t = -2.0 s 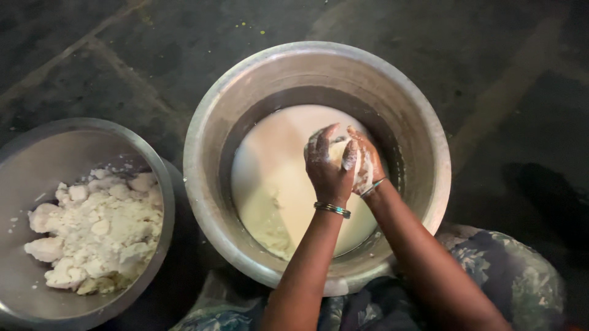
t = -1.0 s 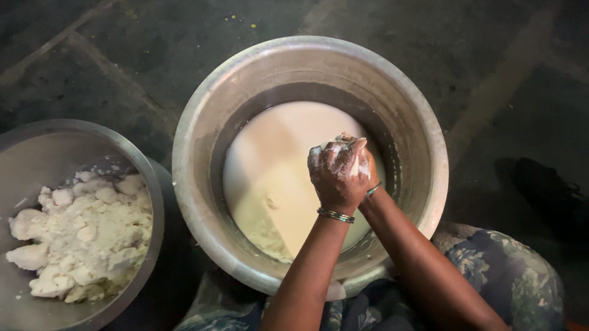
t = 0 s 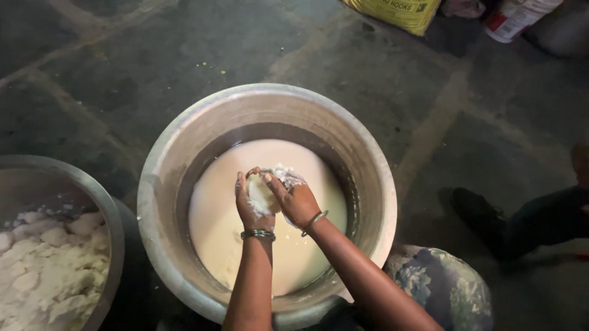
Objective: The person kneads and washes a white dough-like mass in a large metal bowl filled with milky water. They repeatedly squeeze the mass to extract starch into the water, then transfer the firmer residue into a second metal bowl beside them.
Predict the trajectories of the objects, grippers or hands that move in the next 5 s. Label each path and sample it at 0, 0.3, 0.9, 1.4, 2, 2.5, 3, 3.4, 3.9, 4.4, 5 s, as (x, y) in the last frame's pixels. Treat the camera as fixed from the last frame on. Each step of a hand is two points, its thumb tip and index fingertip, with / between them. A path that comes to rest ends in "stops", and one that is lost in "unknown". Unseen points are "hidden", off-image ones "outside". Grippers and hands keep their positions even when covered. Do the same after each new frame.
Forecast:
white dough lump: (262, 192) (263, 192) (257, 191) (257, 194) (296, 186) (288, 189) (281, 195) (271, 195) stops
left hand: (239, 177)/(256, 173) (241, 175)/(262, 169) (232, 177)/(250, 170) (230, 179)/(247, 174) (287, 170)/(281, 163) (307, 176)/(289, 158) (289, 182)/(286, 164) (285, 176)/(287, 165) (286, 182)/(290, 167) stops
right hand: (268, 181)/(266, 178) (259, 192)/(259, 178) (263, 183)/(261, 165) (291, 163)/(300, 147) (314, 162)/(284, 159) (290, 172)/(277, 171) (283, 177)/(274, 176) (274, 175)/(268, 174) (273, 176)/(268, 180) stops

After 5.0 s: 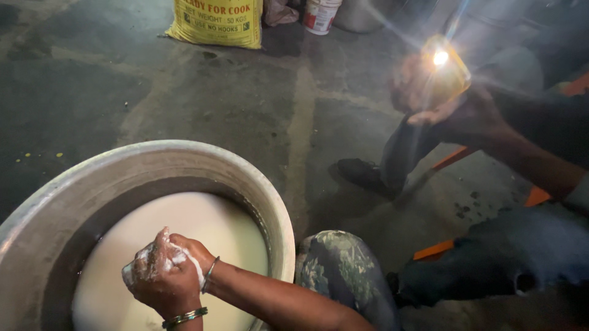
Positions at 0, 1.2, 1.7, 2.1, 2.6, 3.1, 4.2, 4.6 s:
white dough lump: (169, 262) (176, 255) (175, 244) (181, 256) (167, 263) (170, 263) (156, 268) (153, 274)
left hand: (167, 245)/(166, 229) (169, 245)/(166, 226) (169, 235)/(145, 222) (146, 242)/(144, 232) (123, 258)/(133, 241) (113, 264)/(140, 239) (114, 273)/(140, 243) (98, 285)/(151, 237)
right hand: (166, 238)/(161, 246) (177, 234)/(173, 242) (178, 227)/(173, 237) (176, 221)/(162, 239) (172, 231)/(156, 237) (164, 239)/(154, 245) (142, 268)/(136, 254) (138, 297)/(136, 279)

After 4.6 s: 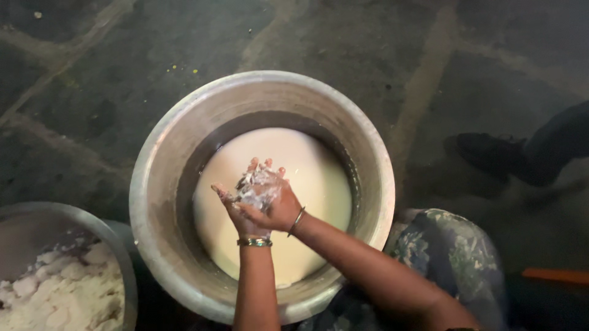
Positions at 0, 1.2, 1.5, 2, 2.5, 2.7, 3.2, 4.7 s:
white dough lump: (255, 192) (246, 197) (249, 194) (245, 203) (249, 201) (252, 197) (259, 197) (267, 196)
left hand: (215, 186)/(257, 159) (223, 180)/(248, 159) (219, 185)/(243, 157) (218, 188)/(242, 170) (235, 183)/(254, 169) (231, 182)/(255, 170) (240, 182)/(261, 173) (248, 181)/(260, 175)
right hand: (242, 206)/(243, 191) (238, 208)/(232, 188) (232, 202)/(233, 186) (232, 214)/(232, 196) (236, 205)/(236, 194) (238, 203)/(237, 191) (243, 202)/(243, 191) (252, 192)/(255, 186)

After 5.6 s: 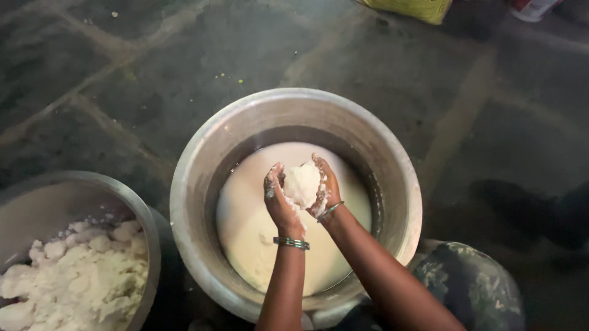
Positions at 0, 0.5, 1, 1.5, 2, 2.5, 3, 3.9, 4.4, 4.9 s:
white dough lump: (301, 184) (308, 191) (302, 190) (299, 188) (293, 196) (297, 203) (292, 203) (290, 173) (75, 273) (75, 273)
left hand: (272, 176)/(279, 164) (306, 176)/(301, 150) (310, 181)/(308, 159) (321, 185)/(304, 164) (306, 181)/(302, 170) (308, 190)/(310, 182) (304, 192)/(303, 181) (289, 184)/(289, 192) (303, 184)/(287, 180) (297, 209)/(289, 188)
right hand: (318, 156)/(305, 166) (313, 166)/(301, 172) (305, 174)/(293, 179) (302, 163)/(293, 169) (296, 172)/(285, 176) (300, 178)/(290, 181) (303, 178)/(288, 181) (279, 143)/(261, 154) (132, 161)/(128, 182) (332, 184)/(340, 179)

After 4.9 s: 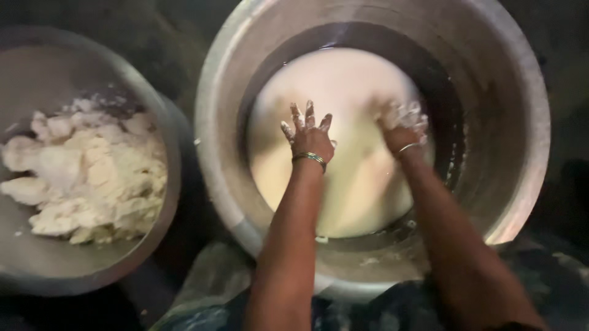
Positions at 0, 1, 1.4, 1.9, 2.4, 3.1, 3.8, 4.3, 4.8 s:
white dough lump: hidden hidden hidden hidden hidden (330, 225) (346, 167) (370, 143) (390, 132)
left hand: (333, 143)/(328, 114) (328, 144)/(320, 121) (308, 127)/(300, 94) (321, 166)/(313, 134) (316, 209)/(316, 177) (312, 220)/(307, 200) (346, 150)/(329, 132) (400, 184)/(399, 149) (345, 135)/(326, 104)
right hand: (381, 119)/(391, 114) (393, 93)/(383, 98) (374, 96)/(382, 82) (381, 135)/(387, 131) (357, 178)/(361, 173) (317, 206)/(315, 214) (337, 152)/(326, 152) (372, 123)/(357, 125) (401, 114)/(387, 112)

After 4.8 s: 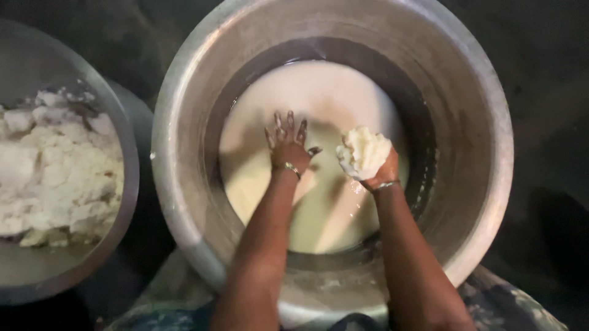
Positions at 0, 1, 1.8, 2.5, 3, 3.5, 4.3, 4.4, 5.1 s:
white dough lump: (364, 153) (349, 132) (355, 147) (301, 144) (283, 136) (311, 143) (311, 147) (310, 145) (315, 149)
left hand: (320, 150)/(304, 117) (313, 98)/(338, 89) (324, 114)/(358, 108) (269, 120)/(296, 116) (256, 110)/(280, 102) (295, 123)/(308, 112) (323, 140)/(323, 131) (324, 144)/(323, 134) (322, 148)/(328, 140)
right hand: (375, 135)/(362, 133) (373, 118)/(354, 108) (346, 155)/(354, 137) (371, 132)/(443, 96) (329, 132)/(380, 99) (353, 119)/(309, 110) (318, 130)/(312, 117) (313, 134)/(311, 118) (321, 132)/(310, 127)

